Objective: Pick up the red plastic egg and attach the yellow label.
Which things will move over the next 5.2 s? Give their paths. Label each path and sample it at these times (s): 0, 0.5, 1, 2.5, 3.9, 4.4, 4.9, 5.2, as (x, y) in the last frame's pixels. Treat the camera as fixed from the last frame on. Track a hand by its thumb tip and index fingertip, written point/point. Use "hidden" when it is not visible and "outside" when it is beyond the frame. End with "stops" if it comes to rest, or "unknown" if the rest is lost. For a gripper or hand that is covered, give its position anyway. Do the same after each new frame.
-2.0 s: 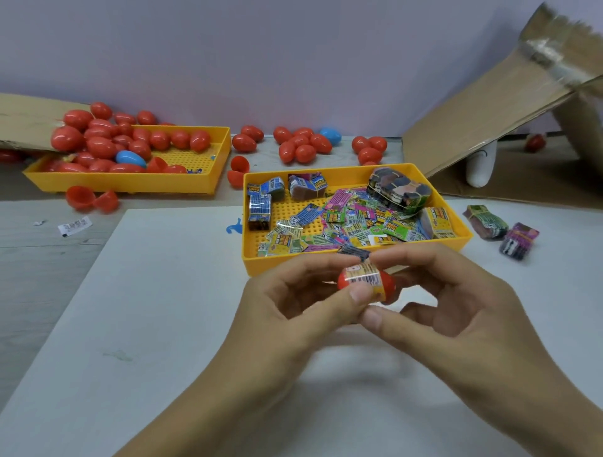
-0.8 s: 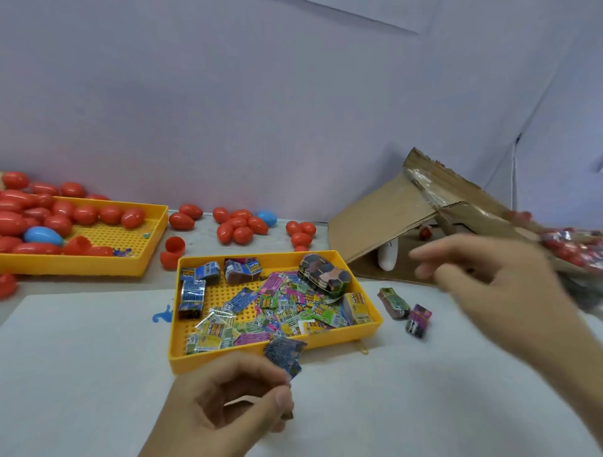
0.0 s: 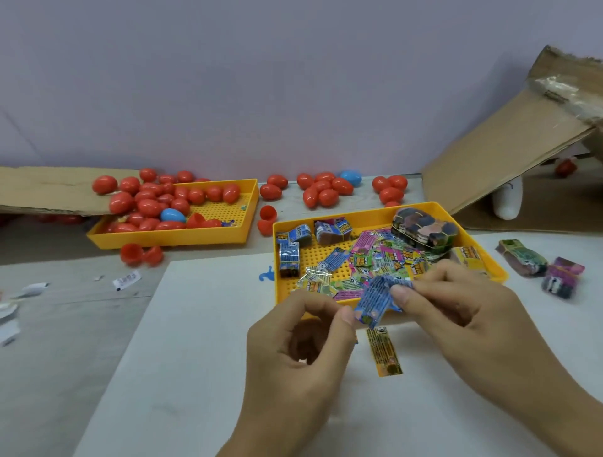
red plastic egg: (231, 193) (231, 193) (231, 193) (226, 178) (385, 299) (383, 287) (388, 286) (384, 301)
bunch of blue labels: (379, 299) (344, 353) stops
left hand: (354, 314)/(347, 324) (207, 185)/(211, 171) (227, 185)/(218, 191) (227, 182)/(217, 171) (353, 276)/(373, 298) (376, 295)/(367, 276) (355, 294)/(360, 293) (378, 287)/(373, 299)
right hand: (395, 295)/(394, 316) (390, 313)/(374, 287) (399, 297)/(390, 260) (398, 289)/(385, 263) (404, 297)/(398, 287) (427, 280)/(392, 300) (399, 302)/(395, 272) (386, 322)/(385, 286)

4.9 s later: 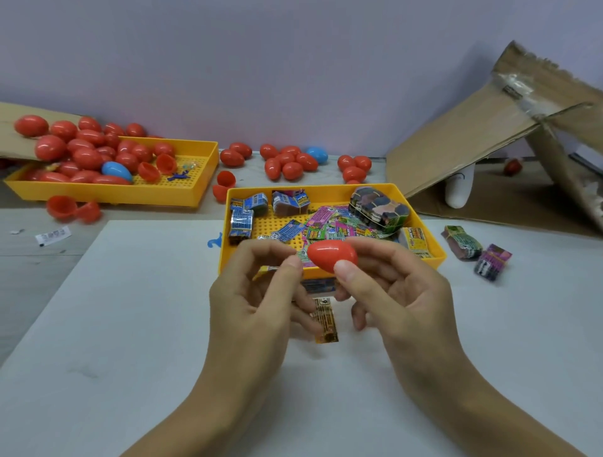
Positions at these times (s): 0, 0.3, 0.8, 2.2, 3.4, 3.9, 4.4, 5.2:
red plastic egg: (332, 255) (326, 269) (323, 271) (290, 251) (282, 292) (294, 299) (270, 292) (286, 299)
yellow label sleeve: (324, 320) (324, 320) (324, 320) (319, 312) (329, 275) (337, 277) (318, 276) (338, 280)
left hand: (298, 262)/(304, 261) (319, 253)/(316, 267) (342, 281)/(319, 238) (302, 275)/(299, 240) (329, 277)/(327, 284) (332, 290)/(336, 305) (312, 281)/(308, 287) (339, 285)/(323, 283)
right hand: (340, 270)/(341, 242) (326, 290)/(328, 254) (358, 256)/(336, 264) (306, 330)/(314, 308) (339, 289)/(334, 253) (355, 281)/(328, 277) (334, 295)/(334, 281) (346, 292)/(340, 287)

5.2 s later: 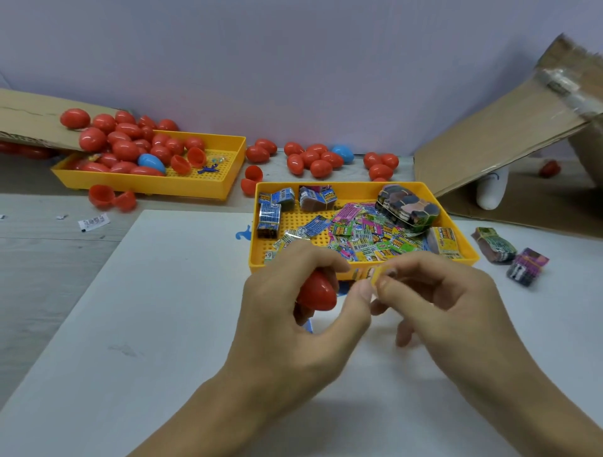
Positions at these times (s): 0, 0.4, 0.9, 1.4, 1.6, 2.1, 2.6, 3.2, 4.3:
red plastic egg: (317, 291) (317, 294) (318, 290) (334, 285) (327, 284) (318, 292) (328, 268) (355, 271) (355, 274)
yellow label sleeve: (368, 275) (376, 283) (365, 284) (372, 269) (370, 271) (371, 279) (372, 275) (385, 269) (382, 278)
left hand: (373, 280)/(355, 277) (372, 289)/(368, 292) (358, 285)/(356, 292) (344, 297)/(365, 283) (361, 295)/(368, 283) (362, 287)/(363, 294) (364, 260)/(354, 259) (347, 273)/(372, 237) (349, 276)/(373, 247)
right hand: (377, 287)/(371, 282) (369, 278)/(365, 279) (376, 293)/(372, 285) (382, 276)/(367, 279) (389, 276)/(370, 268) (384, 294)/(370, 294) (368, 275)/(371, 286) (394, 266)/(380, 283) (391, 271)/(377, 288)

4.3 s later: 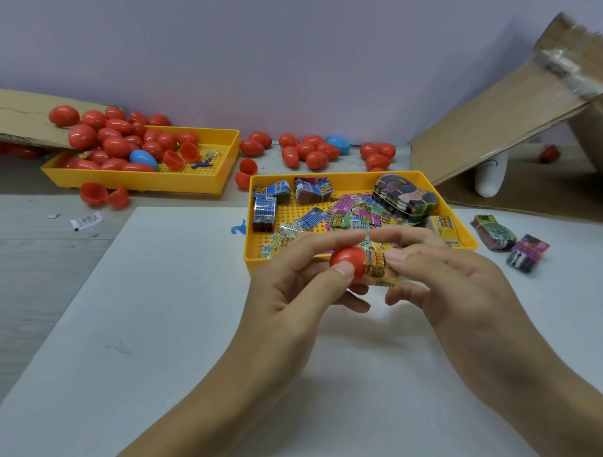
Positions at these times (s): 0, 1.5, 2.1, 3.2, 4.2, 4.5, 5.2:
red plastic egg: (351, 265) (351, 258) (362, 261) (373, 257) (364, 254) (358, 259) (365, 248)
yellow label sleeve: (379, 268) (380, 265) (390, 268) (379, 269) (375, 258) (373, 259) (375, 246)
left hand: (345, 267)/(369, 237) (367, 271)/(360, 228) (370, 275)/(363, 222) (350, 259)/(371, 237) (356, 255)/(369, 219) (364, 270)/(358, 251) (362, 255)/(357, 242)
right hand: (388, 261)/(374, 278) (413, 234)/(368, 250) (389, 242)/(366, 254) (370, 278)/(384, 237) (364, 279)/(366, 244) (368, 292)/(369, 235) (403, 263)/(386, 248)

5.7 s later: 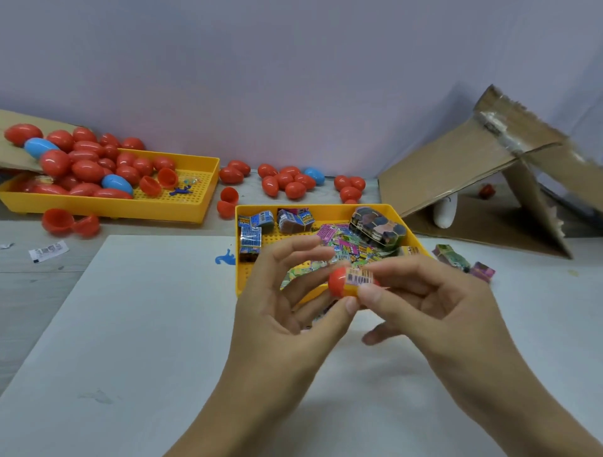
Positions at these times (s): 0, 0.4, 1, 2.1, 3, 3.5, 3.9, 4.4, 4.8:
red plastic egg: (351, 283) (581, 62) hidden hidden hidden hidden hidden hidden hidden
red plastic egg: hidden hidden hidden (191, 137) (332, 317) (329, 296) (320, 307) (333, 295) (327, 304)
left hand: (358, 307)/(328, 248) (357, 305)/(337, 278) (308, 266)/(303, 270) (206, 149)/(188, 129) (342, 336)/(304, 256) (288, 256)/(323, 303) (327, 288)/(326, 299) (331, 315)/(314, 257) (317, 282)/(323, 289)
right hand: (365, 298)/(363, 274) (575, 81)/(577, 68) (321, 301)/(324, 305) (325, 284)/(324, 301) (343, 280)/(339, 324) (347, 298)/(334, 290) (335, 311)/(329, 287) (345, 297)/(333, 286) (336, 324)/(331, 290)

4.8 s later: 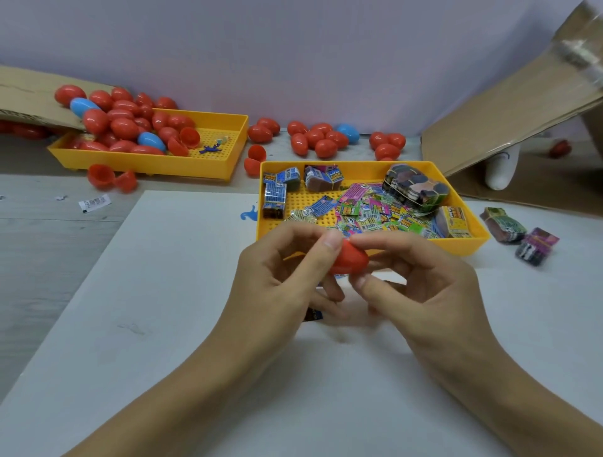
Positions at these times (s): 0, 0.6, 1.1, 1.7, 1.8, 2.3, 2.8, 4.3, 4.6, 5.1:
red plastic egg: (347, 257) (353, 253) (324, 229) (326, 254) (325, 254) (325, 266) (320, 263) (323, 273) (330, 265) (343, 257)
yellow label sleeve: hidden hidden hidden (393, 237) (395, 249) (372, 260) (363, 261) (372, 263) (373, 256) (371, 252)
left hand: (336, 233)/(344, 243) (339, 264)/(335, 222) (326, 233)/(322, 217) (309, 242)/(350, 243) (318, 245)/(350, 247) (360, 262)/(362, 257) (353, 250)/(355, 254) (358, 269)/(352, 277) (351, 265)/(370, 243) (364, 273)/(356, 228)
right hand: (356, 280)/(352, 243) (363, 256)/(366, 234) (358, 255)/(391, 186) (405, 231)/(416, 195) (404, 242)/(400, 203) (376, 256)/(367, 206) (371, 266)/(365, 255) (392, 260)/(364, 266) (384, 263)/(374, 260) (396, 258)/(361, 260)

